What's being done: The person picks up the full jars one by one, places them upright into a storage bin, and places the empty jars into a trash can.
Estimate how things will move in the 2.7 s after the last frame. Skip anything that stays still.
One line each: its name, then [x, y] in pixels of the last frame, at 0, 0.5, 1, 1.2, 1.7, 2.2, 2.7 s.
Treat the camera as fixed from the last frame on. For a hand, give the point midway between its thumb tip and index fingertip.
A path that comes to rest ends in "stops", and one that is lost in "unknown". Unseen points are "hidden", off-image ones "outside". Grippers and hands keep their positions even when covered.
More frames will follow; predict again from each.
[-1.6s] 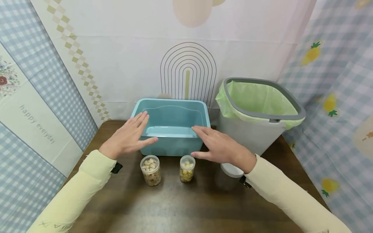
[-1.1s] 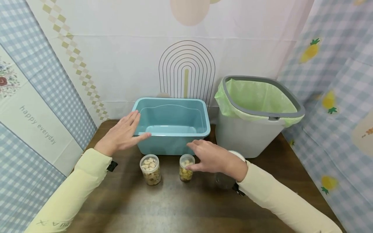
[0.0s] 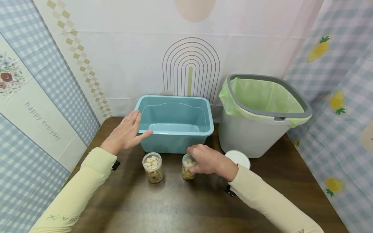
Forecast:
small clear jar of yellow snacks: [189, 168] [189, 163] [190, 147] [192, 140] [193, 121] [193, 113] [191, 111]
right hand: [191, 164] [191, 158] [191, 141] [193, 133] [198, 116] [195, 107] [195, 104]

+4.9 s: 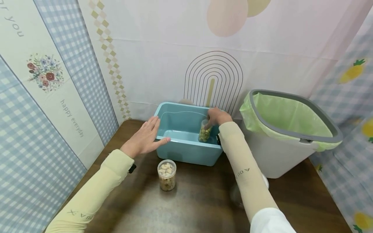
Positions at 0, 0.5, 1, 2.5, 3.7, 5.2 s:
small clear jar of yellow snacks: [205, 131] [209, 140] stops
clear jar of beige nuts: [167, 176] [167, 176] [167, 176] [164, 179] [175, 179] [196, 129]
right hand: [207, 125] [212, 116] [201, 125] [164, 180] [174, 182] [196, 126]

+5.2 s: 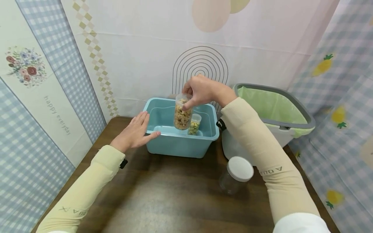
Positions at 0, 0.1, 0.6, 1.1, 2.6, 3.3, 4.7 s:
clear jar of beige nuts: [183, 113] [183, 112] [185, 110] [188, 113] [182, 124] [186, 122] [186, 122]
right hand: [185, 105] [185, 105] [188, 104] [189, 107] [183, 121] [186, 114] [250, 92]

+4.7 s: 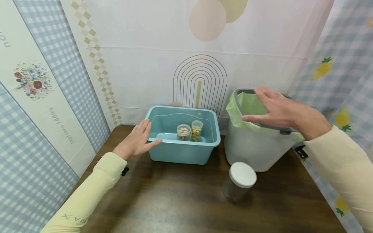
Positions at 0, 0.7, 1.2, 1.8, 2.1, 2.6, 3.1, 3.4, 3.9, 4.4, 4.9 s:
right hand: [250, 102] [286, 108] [290, 113] [289, 115] unknown

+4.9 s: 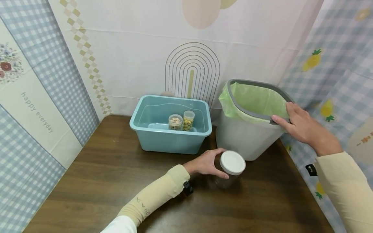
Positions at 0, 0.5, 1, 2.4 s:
large empty jar with white lid: [228, 170] [225, 167] [223, 155] [250, 94]
left hand: [230, 164] [228, 161] [226, 148] [255, 84]

